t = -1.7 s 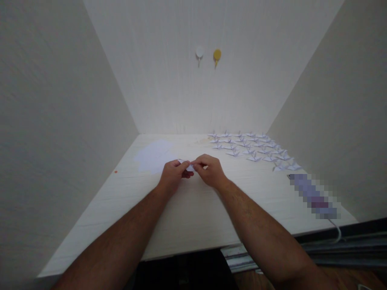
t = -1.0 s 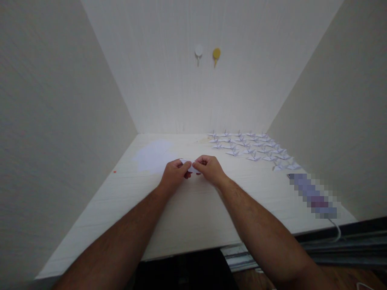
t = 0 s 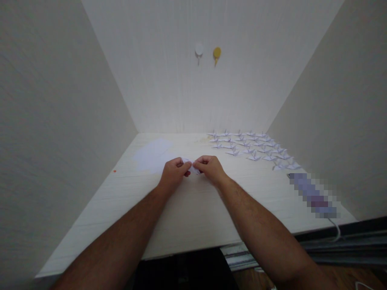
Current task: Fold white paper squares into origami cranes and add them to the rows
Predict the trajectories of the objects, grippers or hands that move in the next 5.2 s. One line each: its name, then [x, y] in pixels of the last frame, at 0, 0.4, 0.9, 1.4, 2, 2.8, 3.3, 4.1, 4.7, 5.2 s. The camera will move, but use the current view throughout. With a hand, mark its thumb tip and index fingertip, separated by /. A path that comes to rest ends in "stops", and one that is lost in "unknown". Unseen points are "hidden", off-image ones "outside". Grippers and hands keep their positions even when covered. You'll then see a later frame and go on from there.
folded white paper: [192, 167] [192, 167] [191, 167] [191, 165] [190, 165] [191, 164] [188, 164] [190, 162] [186, 159] [191, 160]
left hand: [192, 163]/[189, 168] [191, 162]/[189, 168] [190, 160]/[189, 166] [191, 164]/[187, 170] [192, 164]/[191, 167] [194, 164]/[190, 168] [191, 164]/[188, 168] [192, 165]/[186, 169] [188, 161]/[186, 158] [191, 162]/[184, 152]
right hand: [193, 164]/[195, 166] [193, 166]/[195, 169] [192, 168]/[195, 170] [191, 168]/[195, 171] [192, 169]/[194, 172] [192, 167]/[196, 170] [191, 167]/[195, 172] [191, 168]/[200, 172] [198, 157]/[199, 160] [196, 162]/[196, 163]

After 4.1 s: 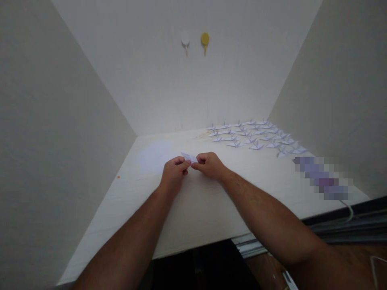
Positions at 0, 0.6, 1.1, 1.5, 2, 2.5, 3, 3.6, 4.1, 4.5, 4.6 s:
left hand: [192, 162]/[186, 166] [188, 158]/[186, 155] [191, 159]/[183, 149] [195, 162]/[190, 166] [193, 162]/[191, 166] unknown
right hand: [192, 165]/[202, 168] [198, 153]/[199, 156] [196, 159]/[197, 159] [194, 160]/[194, 161] [193, 161]/[193, 162] [194, 161]/[191, 163] [195, 162]/[193, 162] stops

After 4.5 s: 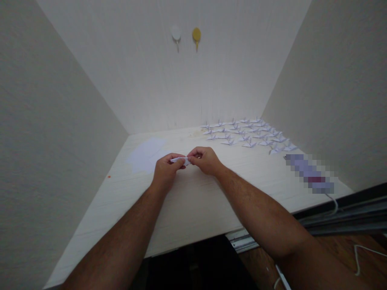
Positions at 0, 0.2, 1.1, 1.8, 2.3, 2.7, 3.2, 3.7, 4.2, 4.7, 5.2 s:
right hand: [188, 159]/[188, 159] [189, 158]/[188, 159] [186, 158]/[187, 158] [187, 157]/[188, 159] [188, 158]/[189, 158] [188, 159]/[189, 151] [189, 158]/[189, 159] [188, 160]/[188, 162] [188, 158]/[186, 160] [187, 159]/[189, 157] [187, 159]/[189, 158]

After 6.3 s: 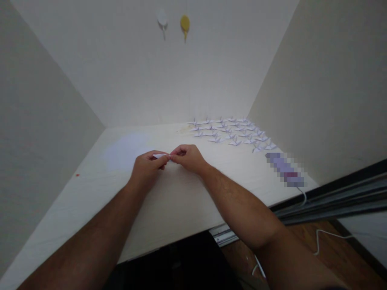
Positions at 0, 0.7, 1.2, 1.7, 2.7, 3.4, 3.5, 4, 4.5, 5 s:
folded white paper: [165, 156] [164, 157] [168, 159] [169, 159] [167, 152] [169, 153] [168, 152] [169, 151] [169, 149] [169, 152]

